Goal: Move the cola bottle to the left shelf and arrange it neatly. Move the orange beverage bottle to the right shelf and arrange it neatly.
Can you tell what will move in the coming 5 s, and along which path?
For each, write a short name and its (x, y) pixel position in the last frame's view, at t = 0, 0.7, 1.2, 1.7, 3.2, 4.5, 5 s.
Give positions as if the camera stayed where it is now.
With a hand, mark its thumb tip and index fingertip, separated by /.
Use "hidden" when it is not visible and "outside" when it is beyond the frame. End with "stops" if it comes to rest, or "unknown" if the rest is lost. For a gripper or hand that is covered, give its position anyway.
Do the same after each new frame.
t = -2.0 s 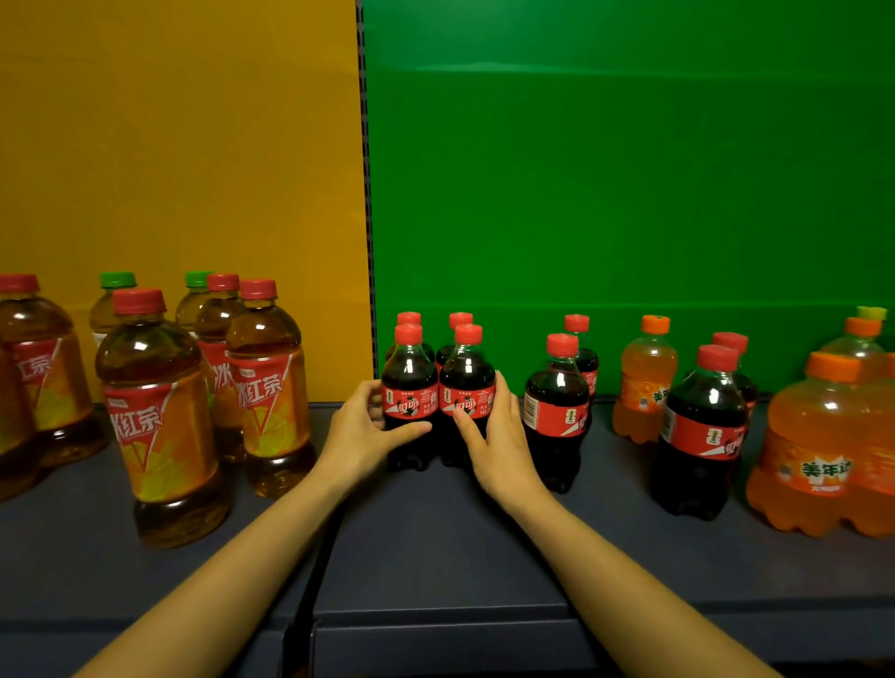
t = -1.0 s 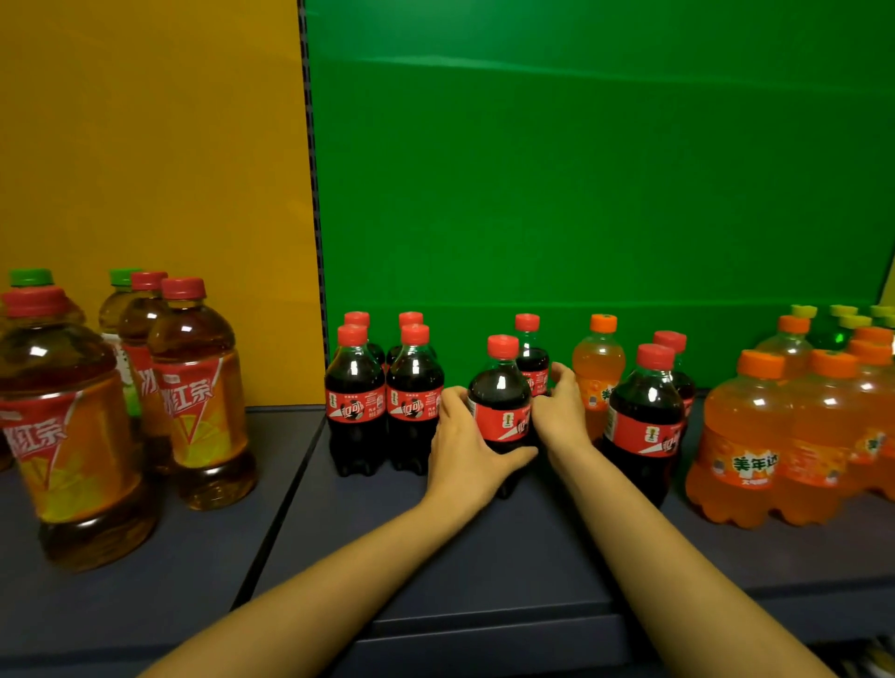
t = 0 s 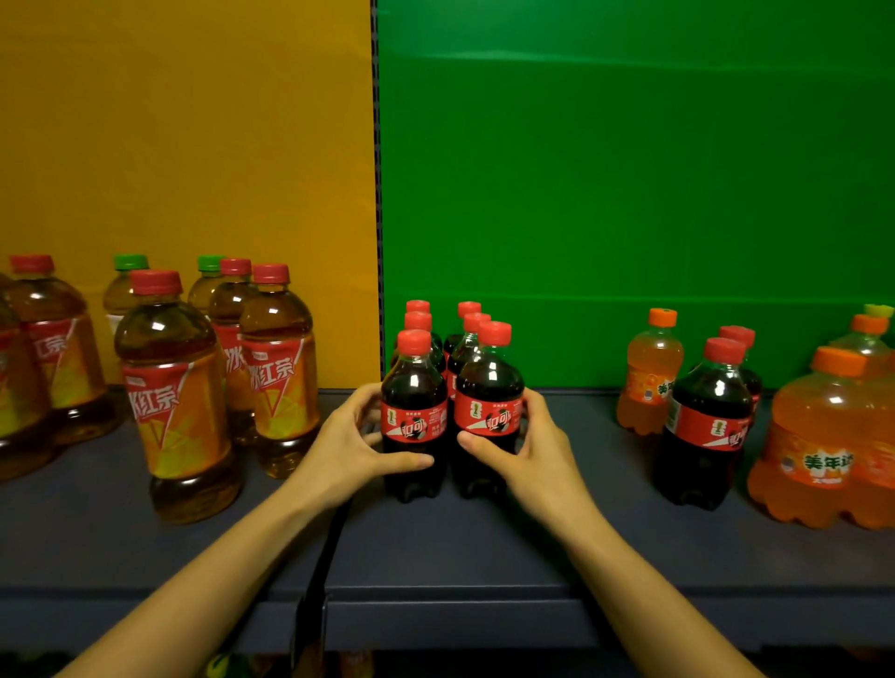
small cola bottle with red cap: (414, 415) (517, 421) (549, 383) (538, 362) (533, 332) stops
small cola bottle with red cap: (488, 411) (569, 401) (591, 374) (582, 365) (575, 339) stops
small cola bottle with red cap: (706, 424) (706, 424) (706, 424) (706, 424) (554, 394) (550, 386) (550, 386)
small cola bottle with red cap: (745, 379) (745, 379) (745, 379) (745, 379) (641, 405) (602, 387) (602, 387)
orange soda bottle: (814, 439) (814, 439) (814, 439) (814, 439) (814, 439) (814, 439) (728, 387)
left hand: (440, 470)/(413, 387) (532, 464)/(501, 384) (559, 410)/(519, 339) (542, 393)/(505, 334) (588, 418)/(537, 373) (701, 433)/(669, 369) (671, 406)/(627, 376)
right hand: (455, 435)/(494, 380) (539, 427)/(575, 379) (565, 389)/(612, 364) (563, 383)/(612, 361) (634, 405)/(638, 334) (765, 448)/(842, 368) (696, 406)/(735, 386)

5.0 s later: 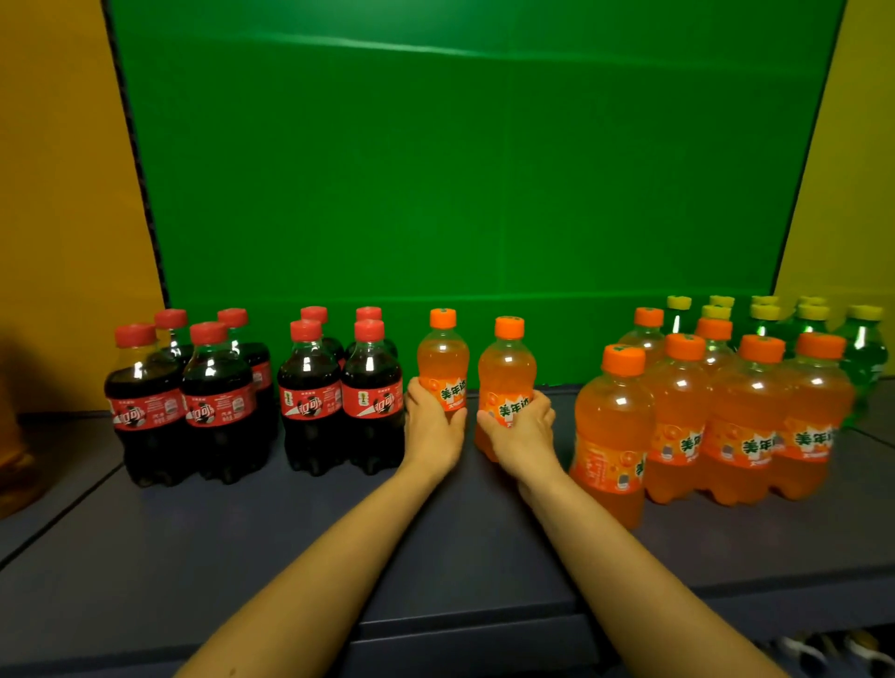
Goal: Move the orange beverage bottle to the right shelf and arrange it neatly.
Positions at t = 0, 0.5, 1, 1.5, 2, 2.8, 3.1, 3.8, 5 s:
orange soda bottle: (443, 375) (453, 370) (471, 346) stops
orange soda bottle: (506, 389) (505, 369) (534, 328) stops
orange soda bottle: (614, 436) (614, 436) (614, 436) (622, 432) (490, 413) (460, 393) (480, 388) stops
orange soda bottle: (678, 418) (678, 418) (678, 418) (680, 416) (618, 413) (524, 390) (537, 387) stops
orange soda bottle: (645, 343) (645, 343) (645, 343) (645, 343) (645, 343) (645, 343) (645, 343) (657, 372) (597, 370)
orange soda bottle: (716, 355) (716, 355) (716, 355) (716, 355) (716, 355) (716, 355) (716, 355) (718, 372) (632, 364)
left hand: (464, 410)/(426, 380) (473, 406)/(439, 375) (547, 452)/(523, 381) (668, 484)/(608, 419) (525, 451)/(477, 395) (490, 427)/(451, 380) (511, 403)/(480, 345) (667, 379)/(623, 347) (594, 338)/(564, 303)
right hand: (478, 410)/(529, 385) (484, 397)/(527, 374) (495, 443)/(506, 367) (657, 422)/(702, 352) (582, 438)/(629, 366) (501, 390)/(544, 346) (560, 365)/(571, 317) (728, 356)/(693, 330) (615, 345)/(617, 328)

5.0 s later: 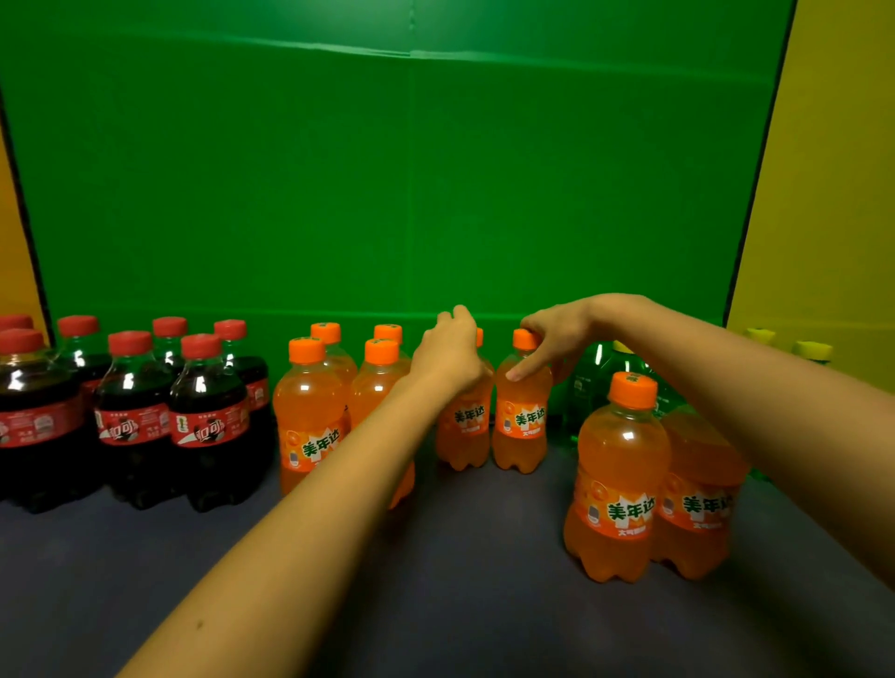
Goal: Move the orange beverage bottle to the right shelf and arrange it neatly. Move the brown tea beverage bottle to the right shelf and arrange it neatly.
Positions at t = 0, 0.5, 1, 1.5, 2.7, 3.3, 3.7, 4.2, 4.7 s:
orange soda bottle: (379, 398) (379, 398) (379, 398) (379, 398) (379, 398) (386, 423) stops
orange soda bottle: (620, 477) (620, 477) (614, 475) (552, 470) (460, 423) (455, 422) (454, 424) (430, 427) hidden
orange soda bottle: (698, 489) (698, 489) (698, 489) (681, 480) (524, 422) (518, 422) (516, 423) (495, 409) hidden
orange soda bottle: (466, 405) (450, 399) (436, 396) (436, 396) (436, 396) (436, 396) (436, 396) (436, 396) hidden
orange soda bottle: (522, 400) (505, 396) (499, 368) (499, 368) (499, 368) (499, 368) (499, 368) (499, 368) hidden
left hand: (488, 367)/(461, 325) (472, 361)/(449, 315) (660, 472)/(591, 363) (583, 477)/(547, 388) (398, 421)/(296, 330) (367, 441)/(328, 387) (357, 432)/(312, 378) (131, 454)/(137, 441) outside
right hand: (509, 376)/(520, 357) (483, 363)/(507, 350) (643, 347)/(635, 322) (660, 514)/(669, 431) (490, 444)/(542, 382) (474, 446)/(517, 376) (478, 436)/(532, 373) (408, 441)/(406, 408) outside

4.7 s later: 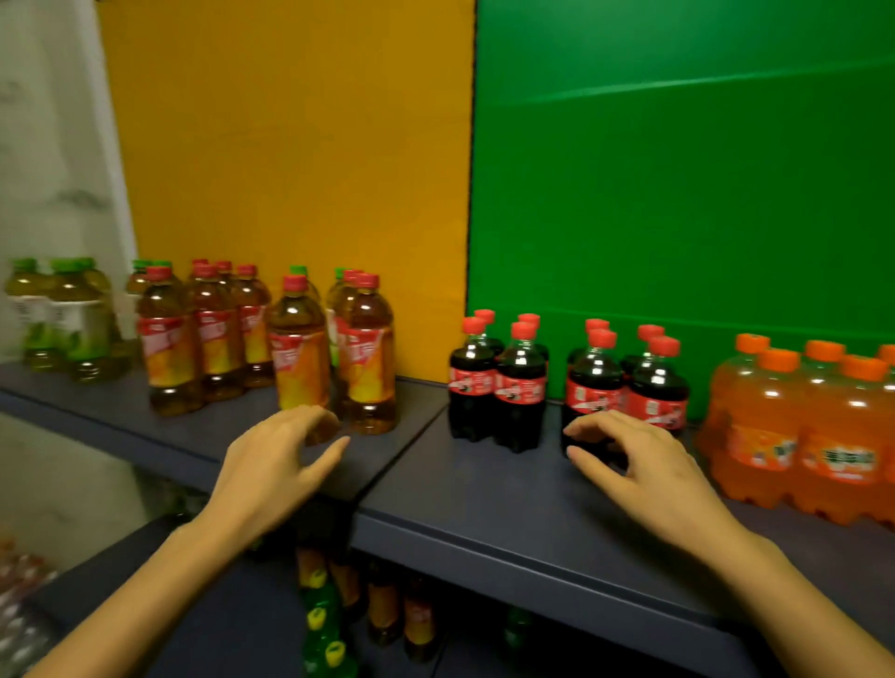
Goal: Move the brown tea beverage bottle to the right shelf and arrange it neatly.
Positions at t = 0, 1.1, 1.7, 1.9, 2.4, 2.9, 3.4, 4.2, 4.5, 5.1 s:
brown iced tea bottle with red cap: (366, 354) (362, 353) (366, 350) (385, 347) (388, 338) (375, 321) stops
green tea bottle with green cap: (302, 281) (302, 281) (302, 281) (302, 281) (302, 281) (302, 281) (299, 326) (153, 173) (20, 189) outside
green tea bottle with green cap: (336, 308) (336, 308) (336, 308) (336, 308) (336, 308) (336, 308) (330, 324) (263, 181) (156, 175) (64, 270)
left hand: (351, 440)/(340, 431) (274, 341)/(294, 337) (343, 351)/(332, 354) (344, 354)/(349, 347) (342, 348)/(346, 345) (310, 287)/(280, 256) (320, 312)/(298, 283) (165, 149)/(145, 118) (43, 158)/(16, 120) (16, 273)/(2, 237)
right hand: (567, 450)/(560, 431) (330, 349)/(376, 309) (330, 368)/(373, 336) (359, 364)/(393, 334) (369, 343)/(411, 309) (310, 259)/(332, 237) (318, 309)/(342, 286) (232, 144)/(280, 112) (116, 125)/(154, 93) (23, 234)/(72, 197)

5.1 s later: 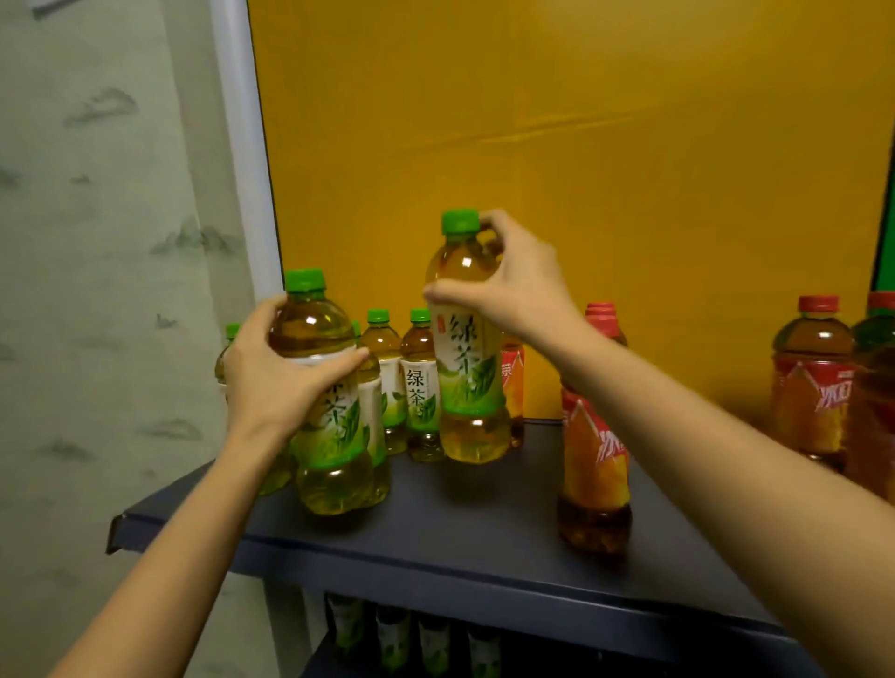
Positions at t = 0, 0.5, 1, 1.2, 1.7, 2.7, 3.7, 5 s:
brown iced tea bottle with red cap: (877, 433) (877, 433) (877, 433) (877, 433) (877, 433) outside outside outside
brown iced tea bottle with red cap: (597, 440) (597, 440) (597, 440) (597, 440) (597, 440) (597, 440) (803, 425) (870, 412)
green tea bottle with green cap: (322, 394) (301, 425) (293, 419) (304, 416) stops
green tea bottle with green cap: (467, 338) (423, 414) (410, 406) stops
left hand: (373, 351)/(309, 294) (335, 388)/(280, 343) (324, 384)/(259, 343) (338, 375)/(311, 343) (645, 420)/(628, 390) (778, 446)/(756, 398) (872, 450)/(790, 406) (595, 362)/(585, 347)
right hand: (419, 284)/(461, 220) (386, 369)/(429, 316) (378, 367)/(422, 322) (398, 361)/(419, 309) (821, 326)/(820, 298) outside outside (759, 398)/(748, 363)

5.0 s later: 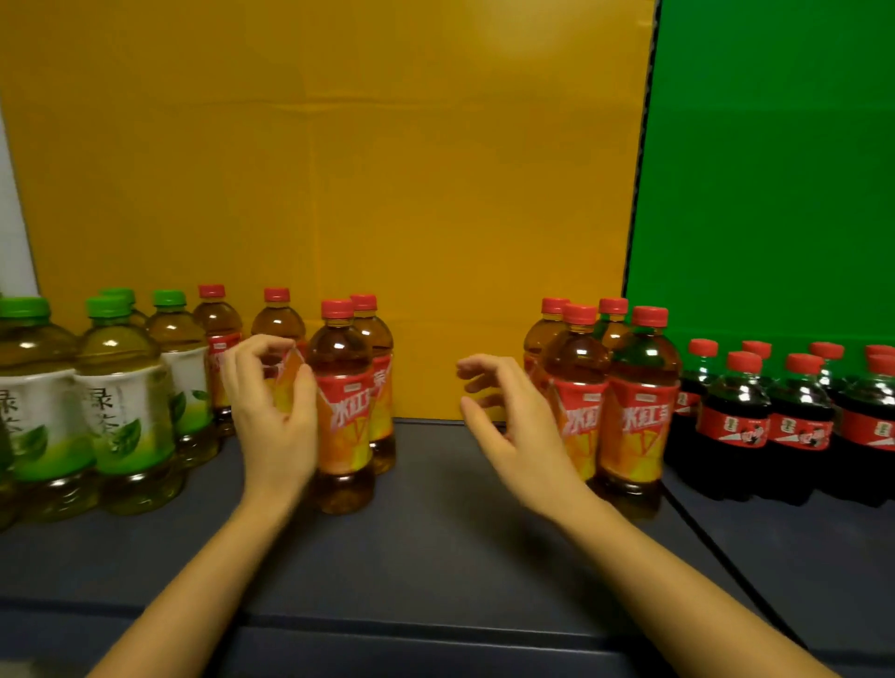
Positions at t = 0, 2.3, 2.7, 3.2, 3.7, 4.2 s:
brown iced tea bottle with red cap: (340, 405) (340, 405) (337, 404) (380, 405) (472, 402) (498, 403)
brown iced tea bottle with red cap: (373, 380) (460, 373) (454, 344) stops
brown iced tea bottle with red cap: (217, 350) (217, 350) (217, 350) (222, 350) (237, 356) (301, 376)
left hand: (306, 359)/(297, 341) (331, 371)/(339, 372) (272, 383)/(215, 340) (264, 395)/(198, 373) (263, 393)/(213, 383) (326, 420)/(304, 379)
right hand: (454, 398)/(451, 362) (445, 368)/(489, 327) (272, 440)/(348, 347) (329, 436)/(384, 367) (425, 431)/(475, 376) (453, 425)/(512, 377)

